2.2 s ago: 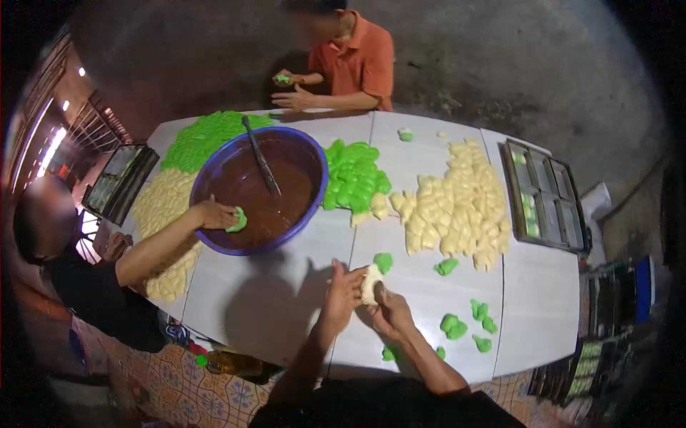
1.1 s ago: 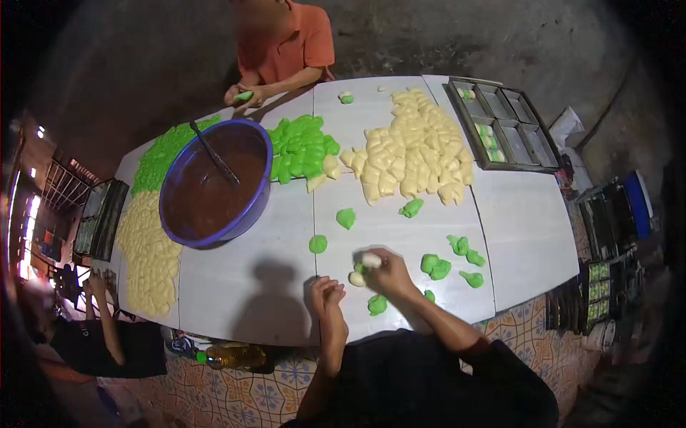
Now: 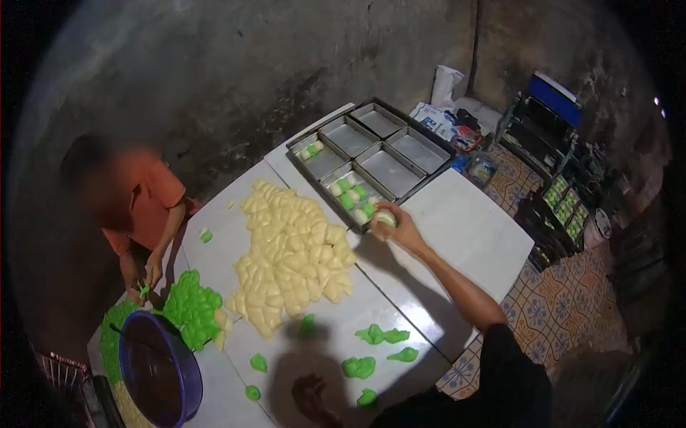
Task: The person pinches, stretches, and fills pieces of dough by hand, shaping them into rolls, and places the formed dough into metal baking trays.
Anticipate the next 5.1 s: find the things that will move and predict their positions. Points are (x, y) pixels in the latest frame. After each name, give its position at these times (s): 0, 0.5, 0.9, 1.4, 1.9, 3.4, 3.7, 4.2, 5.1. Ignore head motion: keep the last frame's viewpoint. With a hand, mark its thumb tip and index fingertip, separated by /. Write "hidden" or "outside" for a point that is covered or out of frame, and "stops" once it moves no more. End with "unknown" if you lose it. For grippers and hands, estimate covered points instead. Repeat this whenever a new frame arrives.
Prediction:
cream dough piece: (386, 217) (407, 181) stops
green dough roll: (384, 224) (402, 185) stops
cream dough roll: (381, 230) (397, 190) stops
cream dough piece: hidden hidden (327, 290) (317, 417) outside (277, 419) (295, 418) (301, 389) hidden
green dough piece: (308, 325) (308, 325) (308, 325) (308, 325) (308, 325) (308, 325) (308, 325) (308, 325) (291, 402)
left hand: (305, 386)/(301, 377) (295, 380)/(294, 376) (295, 397)/(297, 394) (298, 426)/(298, 415) outside (277, 426)/(273, 418) (294, 423)/(288, 419) (275, 426)/(273, 423) (257, 423)/(263, 414)
right hand: (373, 226)/(374, 210) (404, 197)/(407, 185) (330, 307)/(326, 292) outside/(301, 423) outside/(255, 427) (276, 422)/(267, 416) (290, 424)/(280, 414) (305, 377)/(296, 368) outside/(241, 418)

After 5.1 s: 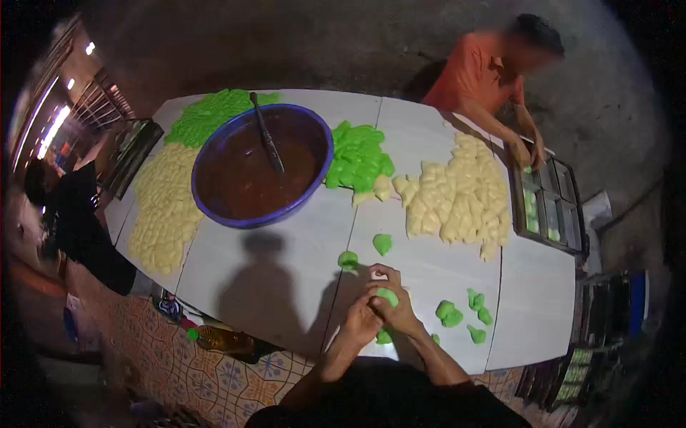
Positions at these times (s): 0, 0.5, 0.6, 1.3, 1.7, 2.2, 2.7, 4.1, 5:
green dough piece: (387, 296) (291, 198) (296, 197) (393, 295) (401, 323) (406, 282) hidden (407, 283) (407, 283)
green dough piece: (383, 244) (383, 244) (383, 244) (383, 244) (383, 244) (383, 244) (369, 251) (299, 188) (392, 325)
left hand: (364, 289)/(379, 285) (299, 160)/(296, 181) (299, 166)/(299, 190) (389, 300)/(392, 289) (396, 316)/(395, 309) (372, 294)/(374, 290) (361, 290)/(360, 282) (302, 161)/(302, 178) (391, 318)/(391, 317)
right hand: (376, 297)/(371, 273) (383, 271)/(390, 233) (380, 268)/(389, 233) (404, 302)/(404, 292) (412, 315)/(412, 300) (412, 289)/(406, 272) (369, 259)/(367, 244) (373, 263)/(379, 241) (399, 327)/(395, 315)

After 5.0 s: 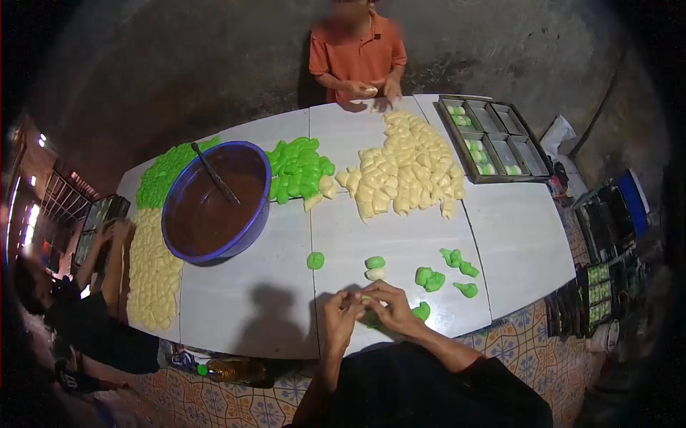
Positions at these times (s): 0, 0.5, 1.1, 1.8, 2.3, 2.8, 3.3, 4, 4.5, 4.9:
cream dough piece: (375, 274) (375, 274) (409, 250) (506, 153) stops
green dough piece: (374, 262) (374, 262) (456, 200) (511, 152) stops
green dough piece: (362, 301) (377, 286) (404, 260) (502, 154) stops
cream dough piece: (448, 209) (448, 209) (448, 209) (448, 209) (448, 204) (379, 284) (350, 288) (298, 229) (252, 218) (326, 258)
left hand: (359, 294)/(361, 295) (355, 297)/(351, 290) (400, 258)/(395, 249) (405, 238)/(402, 240) (396, 262)/(398, 261) (377, 279)/(395, 272) (347, 295)/(339, 282) (264, 231)/(285, 219) (244, 187)/(256, 213) (312, 257)/(313, 246)
right hand: (367, 300)/(361, 291) (384, 297)/(382, 267) (416, 236)/(404, 244) (517, 146)/(522, 142) (446, 208)/(449, 203) (387, 314)/(382, 293) (353, 297)/(347, 284) (345, 266)/(340, 232) (335, 255)/(336, 231) (332, 266)/(329, 257)

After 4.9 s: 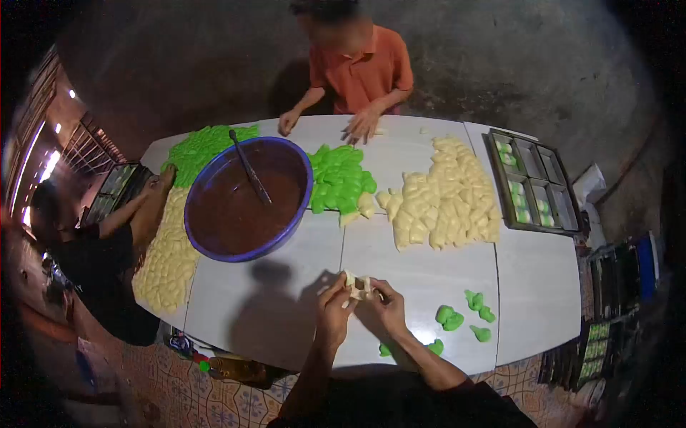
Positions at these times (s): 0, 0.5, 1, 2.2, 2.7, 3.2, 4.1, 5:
cream dough piece: (358, 286) (398, 334) (407, 313) hidden (414, 305) stops
cream dough piece: hidden hidden hidden (414, 327) (382, 328) (277, 202) (368, 304) (402, 333)
left hand: (346, 286)/(348, 272) (387, 334)/(391, 331) (403, 327)/(398, 312) (422, 327)/(421, 310) (375, 333)/(374, 327) (274, 202)/(271, 202) (339, 302)/(361, 294) (411, 337)/(405, 316)
right hand: (364, 297)/(362, 287) (401, 340)/(396, 331) (411, 321)/(414, 297) (439, 334)/(447, 305) (381, 330)/(378, 313) (373, 311)/(385, 261) (375, 316)/(374, 304) (409, 330)/(398, 313)

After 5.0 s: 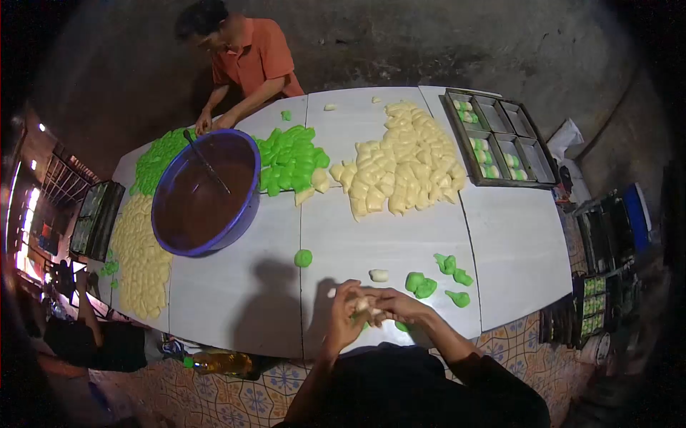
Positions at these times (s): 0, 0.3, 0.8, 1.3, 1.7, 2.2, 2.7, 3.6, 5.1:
cream dough piece: (378, 275) (378, 275) (378, 275) (378, 275) (378, 275) (378, 275) (378, 275) (378, 275) (441, 212)
cream dough piece: (364, 305) (375, 243) stops
green dough piece: (402, 325) (402, 325) (391, 319) (329, 306) (226, 196) (240, 208) (327, 285) (377, 258) (455, 208)
left hand: (371, 308)/(361, 286) (353, 297)/(342, 277) (353, 311)/(354, 303) (318, 301)/(326, 291) (210, 189)/(227, 191) (232, 202)/(248, 206) (330, 298)/(328, 278) (349, 281)/(347, 270) (349, 266)/(347, 265)
right hand: (369, 301)/(358, 284) (383, 250)/(374, 235) (386, 329)/(386, 314) (310, 306)/(303, 289) (330, 266)/(319, 236) (317, 256)/(319, 236) (342, 297)/(334, 282) (378, 270)/(374, 249) (457, 195)/(454, 187)

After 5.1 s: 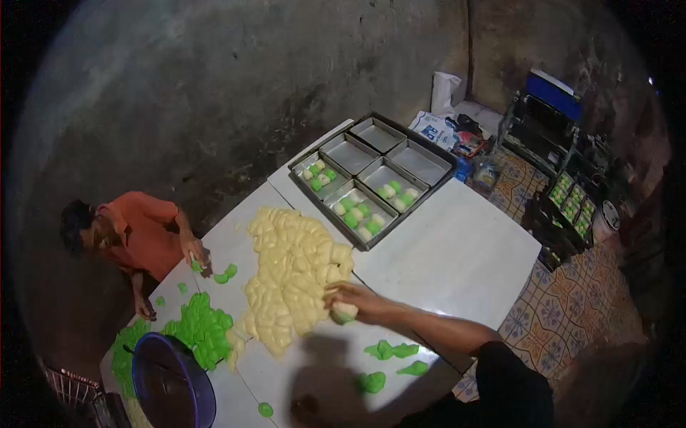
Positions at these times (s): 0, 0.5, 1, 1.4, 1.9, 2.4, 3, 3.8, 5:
cream dough piece: (343, 310) (360, 236) (371, 178) stops
green dough piece: (341, 318) (364, 230) (378, 174) stops
green dough piece: outside outside outside outside outside outside (199, 390) outside (315, 412)

